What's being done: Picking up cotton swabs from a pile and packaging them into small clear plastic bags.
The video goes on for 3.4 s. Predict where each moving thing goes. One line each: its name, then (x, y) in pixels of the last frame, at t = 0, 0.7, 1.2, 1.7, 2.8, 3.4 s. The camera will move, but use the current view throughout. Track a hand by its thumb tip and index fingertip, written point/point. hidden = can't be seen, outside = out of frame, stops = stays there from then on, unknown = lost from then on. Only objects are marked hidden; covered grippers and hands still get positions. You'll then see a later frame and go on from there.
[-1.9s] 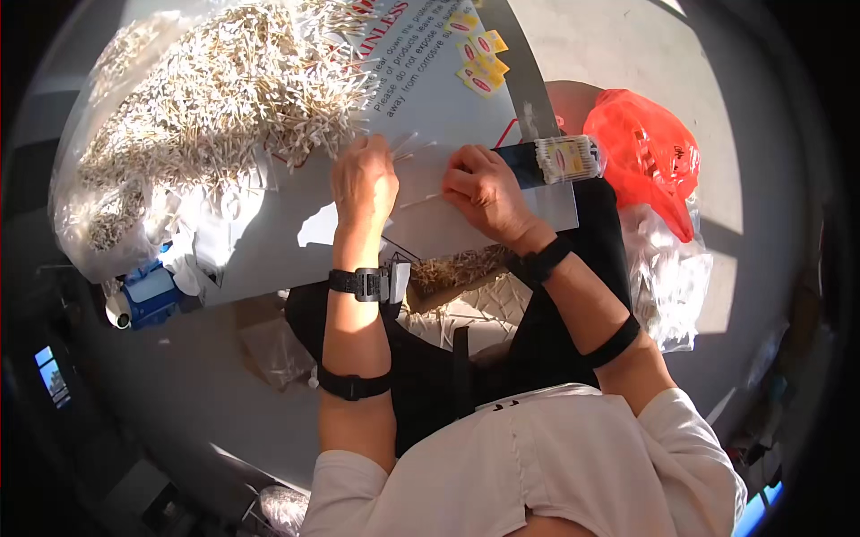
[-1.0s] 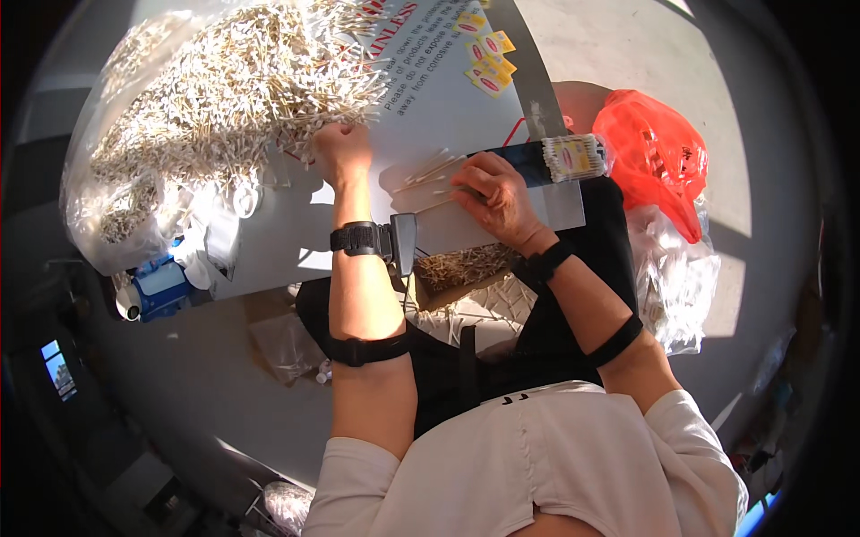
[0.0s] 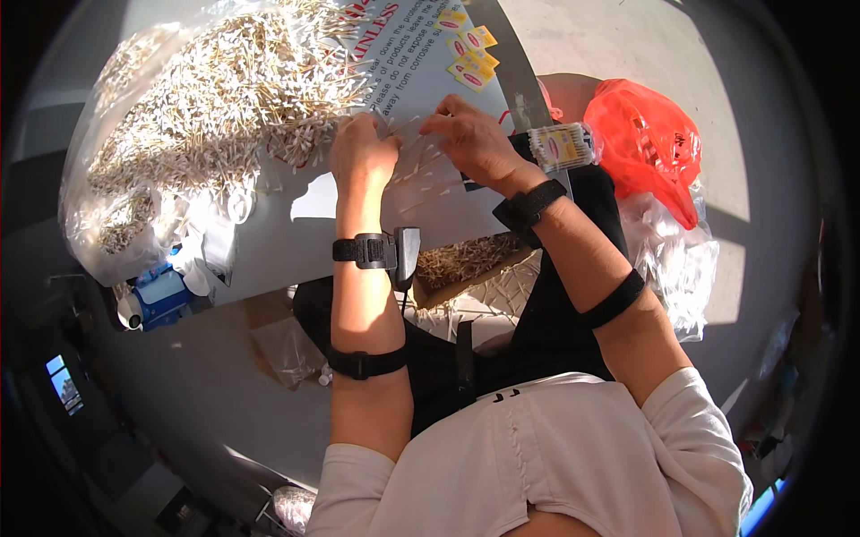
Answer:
left hand: (384, 136)/(377, 133) (384, 134)/(388, 131) (374, 159)/(362, 139) (394, 152)/(391, 128) (407, 159)/(409, 154) (408, 161)/(412, 152)
right hand: (444, 143)/(427, 129) (438, 153)/(438, 151) (461, 140)/(451, 121) (450, 127)/(439, 109) (462, 135)/(453, 126) (461, 136)/(453, 128)

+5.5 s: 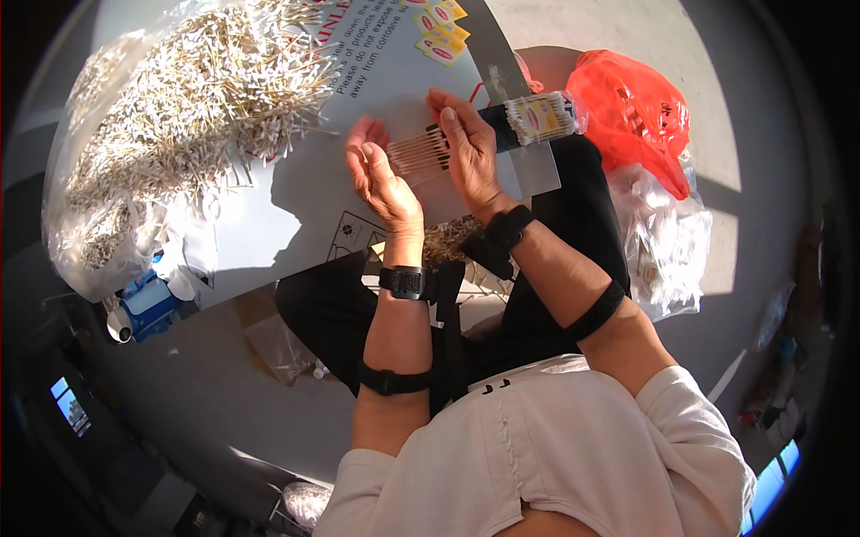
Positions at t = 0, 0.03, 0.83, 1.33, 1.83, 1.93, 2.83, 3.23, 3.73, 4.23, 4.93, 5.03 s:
bunch of cotton swabs: (417, 153) (417, 154) (425, 153) (425, 153) (425, 153) (425, 153) (424, 153) (422, 153) (434, 149) stops
left hand: (363, 141)/(362, 116) (362, 142)/(363, 116) (393, 144)/(374, 116) (343, 161)/(332, 150) (325, 123)/(331, 118) (348, 118)/(353, 113) (373, 129)/(362, 104) (373, 122)/(370, 100) (454, 191)/(414, 131) (455, 189)/(415, 135) unknown
right hand: (443, 111)/(431, 94) (444, 110)/(432, 93) (456, 115)/(441, 96) (483, 104)/(463, 92) (472, 111)/(456, 110) (473, 112)/(457, 109) (463, 107)/(448, 87) (451, 112)/(438, 93) (473, 139)/(469, 133) (462, 155)/(462, 155) stops

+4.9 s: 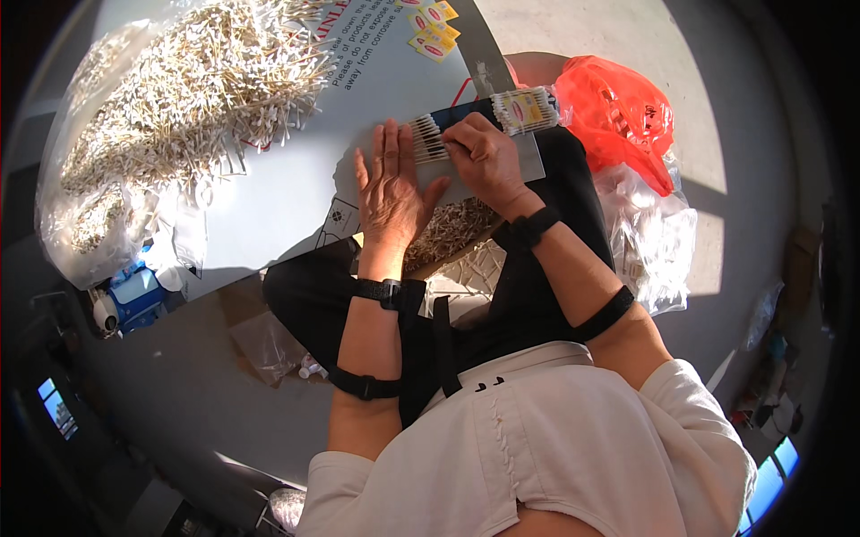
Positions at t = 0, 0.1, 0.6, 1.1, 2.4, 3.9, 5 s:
right hand: (450, 142)/(449, 141) (450, 144)/(451, 144) (452, 148)/(452, 147) (451, 154)/(450, 152) (447, 135)/(443, 126) (325, 111)/(331, 108) (430, 111)/(426, 110)

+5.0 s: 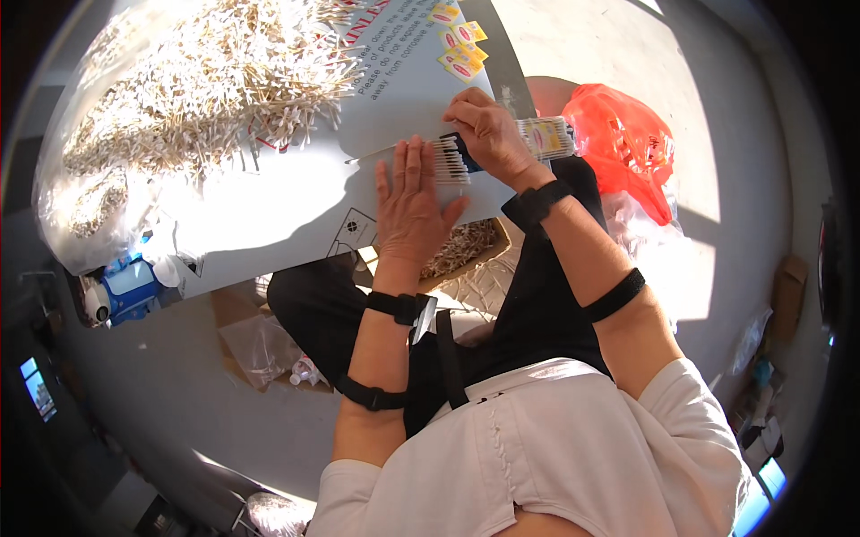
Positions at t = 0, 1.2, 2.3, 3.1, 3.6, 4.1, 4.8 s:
bunch of cotton swabs: (445, 162) (449, 162) (476, 147) (483, 147) (490, 145) (503, 143) (499, 144)
small clear swab bag with yellow label: (546, 137) (546, 137) (546, 137) (551, 131) (525, 137) stops
left hand: (464, 199)/(425, 144) (461, 191)/(440, 139) (448, 129)/(437, 105) (499, 180)/(471, 127) (498, 176)/(473, 124) (516, 173)/(490, 122) (485, 136)/(452, 104)
right hand: (452, 130)/(448, 128) (474, 140)/(466, 121) (499, 123)/(494, 104) (498, 166)/(485, 130) (532, 139)/(529, 108) unknown

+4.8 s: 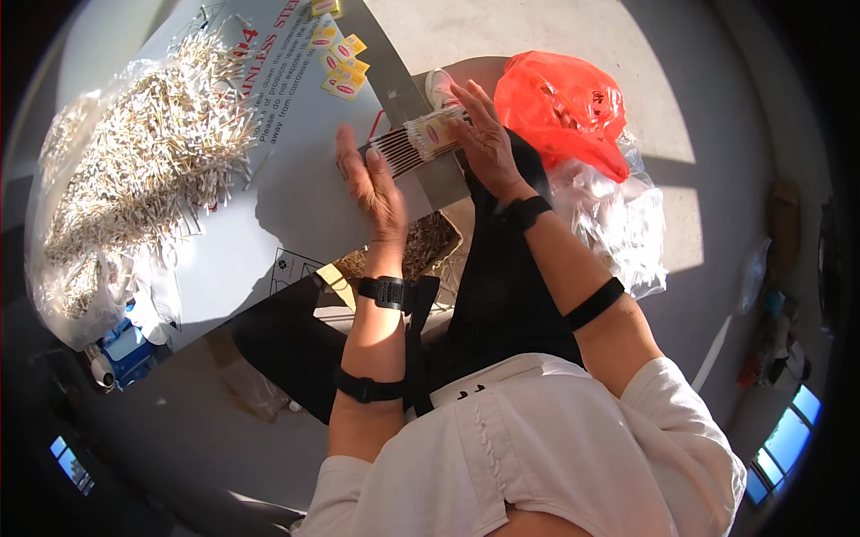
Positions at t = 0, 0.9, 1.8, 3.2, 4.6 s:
small clear swab bag with yellow label: (435, 133) (429, 135) (434, 132) (453, 126) (452, 127)
left hand: (375, 149)/(344, 124) (385, 121)/(383, 101) (391, 135)/(373, 116) (406, 156)/(397, 144) (383, 133)/(381, 129)
right hand: (441, 129)/(438, 96) (448, 105)/(437, 99) (454, 117)/(462, 104) (455, 111)/(452, 99) (460, 112)/(462, 98)

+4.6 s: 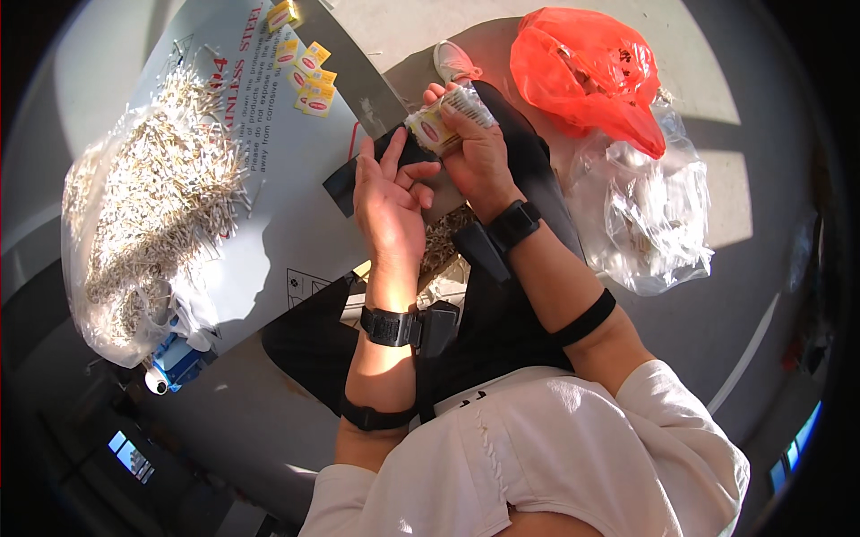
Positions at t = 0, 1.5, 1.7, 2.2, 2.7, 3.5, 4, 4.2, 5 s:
small clear swab bag with yellow label: (446, 119) (447, 118) (448, 115) (473, 139) (402, 220) (385, 187) (380, 188) (374, 193) (372, 196)
left hand: (354, 153)/(365, 138) (370, 152)/(379, 135) (372, 149)/(375, 130) (427, 180)/(437, 161) (388, 239)/(385, 241) (390, 188)/(386, 170) (384, 176)/(384, 170) (368, 186)/(370, 180) (372, 188)/(365, 184)
right hand: (446, 106)/(450, 86) (450, 98)/(446, 84) (461, 91)/(458, 78) (482, 113)/(456, 111) (392, 186)/(385, 199) (397, 199)/(390, 180) (396, 196)/(380, 176) (396, 196)/(377, 178) (391, 196)/(384, 193)

